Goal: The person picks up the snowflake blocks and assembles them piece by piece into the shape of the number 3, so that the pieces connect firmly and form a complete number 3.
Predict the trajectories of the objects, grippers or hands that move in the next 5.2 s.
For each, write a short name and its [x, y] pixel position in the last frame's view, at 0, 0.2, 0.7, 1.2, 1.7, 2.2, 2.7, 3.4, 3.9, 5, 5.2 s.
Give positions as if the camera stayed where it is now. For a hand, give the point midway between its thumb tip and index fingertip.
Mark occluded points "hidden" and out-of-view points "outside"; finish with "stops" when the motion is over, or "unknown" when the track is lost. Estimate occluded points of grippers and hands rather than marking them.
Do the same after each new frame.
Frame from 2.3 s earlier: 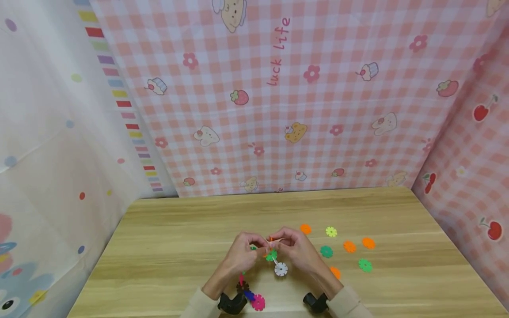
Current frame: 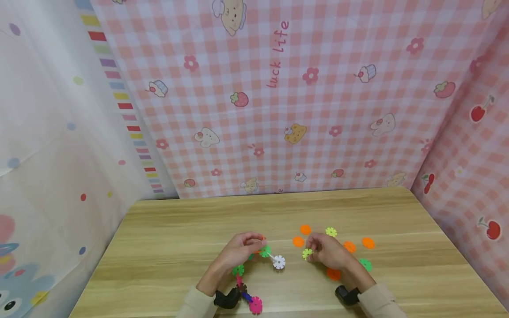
multicolored snowflake block chain: [266, 252] [268, 252] [274, 253] [276, 252] [274, 252] [276, 255] [273, 251] stops
yellow snowflake block: [307, 254] [300, 246] [277, 228] [274, 229] [273, 231] [273, 233] [271, 231] stops
orange snowflake block: [298, 241] [298, 241] [298, 241] [298, 241] [298, 241] [298, 241] [298, 241] [299, 242] [300, 241] [284, 225] [283, 224]
left hand: [264, 237] [266, 235] [273, 237] [274, 238] [275, 238] [274, 240] [272, 235] [271, 235] [271, 234] [272, 227] [273, 226]
right hand: [303, 249] [300, 240] [278, 223] [274, 224] [274, 227] [274, 229] [295, 223] [293, 235] [295, 237] [282, 219] [282, 219]

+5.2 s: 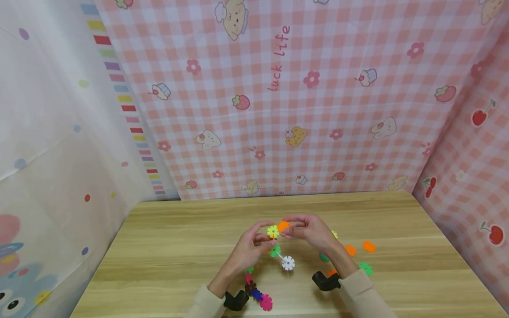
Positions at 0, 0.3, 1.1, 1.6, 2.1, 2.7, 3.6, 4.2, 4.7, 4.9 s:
yellow snowflake block: [273, 231] [274, 232] [273, 233] [273, 233] [268, 233] [268, 233] [262, 232] [264, 232] stops
orange snowflake block: [283, 226] [283, 225] [280, 226] [280, 227] [274, 226] [273, 225] [266, 225] [270, 226] hidden hidden
orange snowflake block: hidden hidden hidden hidden [302, 235] [303, 234] [290, 221] [280, 217] stops
right hand: [282, 222] [281, 221] [278, 221] [283, 219] [301, 225] [298, 231] [290, 216] [280, 214] stops

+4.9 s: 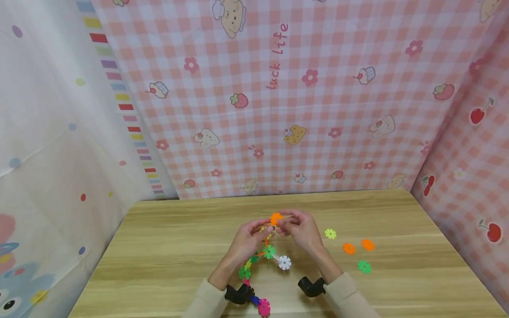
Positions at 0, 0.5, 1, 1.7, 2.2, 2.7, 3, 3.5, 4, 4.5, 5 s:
yellow snowflake block: [265, 232] [267, 235] [270, 239] [265, 238] [263, 238] [265, 239] [265, 239] [265, 240] [266, 240] stops
orange snowflake block: [332, 274] [332, 274] [332, 274] [332, 274] [332, 274] [332, 274] [333, 274] [333, 273] [314, 242] [293, 223] [287, 221]
right hand: [277, 215] [275, 217] [276, 218] [303, 234] [326, 258] [328, 266] [329, 268] [330, 266] [310, 236] [291, 219] [284, 218]

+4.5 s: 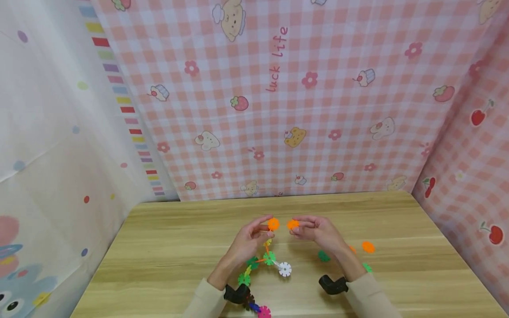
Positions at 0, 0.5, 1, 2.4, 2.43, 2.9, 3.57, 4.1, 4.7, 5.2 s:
orange snowflake block: [293, 225] [287, 223] [286, 223] [282, 222] [282, 222] [281, 222] [279, 226] stops
teal green snowflake block: [324, 256] [324, 256] [324, 256] [324, 256] [324, 256] [324, 256] [324, 256] [324, 255] [316, 249] [292, 228]
right hand: [291, 221] [285, 219] [285, 219] [283, 216] [283, 216] [297, 221] [318, 245] [319, 252] [313, 242] [292, 222]

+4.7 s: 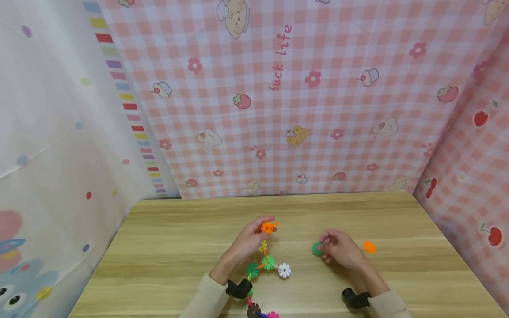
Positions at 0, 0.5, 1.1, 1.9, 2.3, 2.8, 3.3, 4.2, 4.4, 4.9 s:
orange snowflake block: [267, 228] [266, 228] [267, 227] [266, 227] [267, 227] [267, 235] [263, 239] stops
teal green snowflake block: [317, 248] [293, 227] [285, 219] [282, 219] [282, 220] [279, 223] [274, 226] stops
yellow snowflake block: [333, 234] [333, 234] [333, 234] [333, 234] [333, 234] [333, 234] [333, 234] [332, 235] [321, 232] [300, 225]
right hand: [314, 241] [293, 221] [285, 216] [283, 216] [281, 217] [292, 216] [326, 227] [326, 232] [319, 226] [300, 222]

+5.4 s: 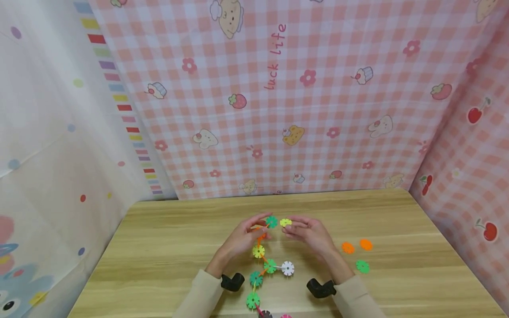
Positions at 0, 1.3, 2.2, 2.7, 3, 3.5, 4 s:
orange snowflake block: [260, 237] [263, 239] [256, 239] [254, 240] stops
teal green snowflake block: [271, 222] [271, 223] [265, 223] [262, 226] [261, 226] stops
yellow snowflake block: [285, 223] [279, 221] [274, 223] [270, 225] [270, 225] stops
orange snowflake block: [366, 245] [366, 245] [366, 245] [366, 245] [366, 245] [366, 243] [347, 235]
right hand: [285, 220] [280, 216] [298, 218] [350, 225] [360, 235] [359, 240] [343, 228]

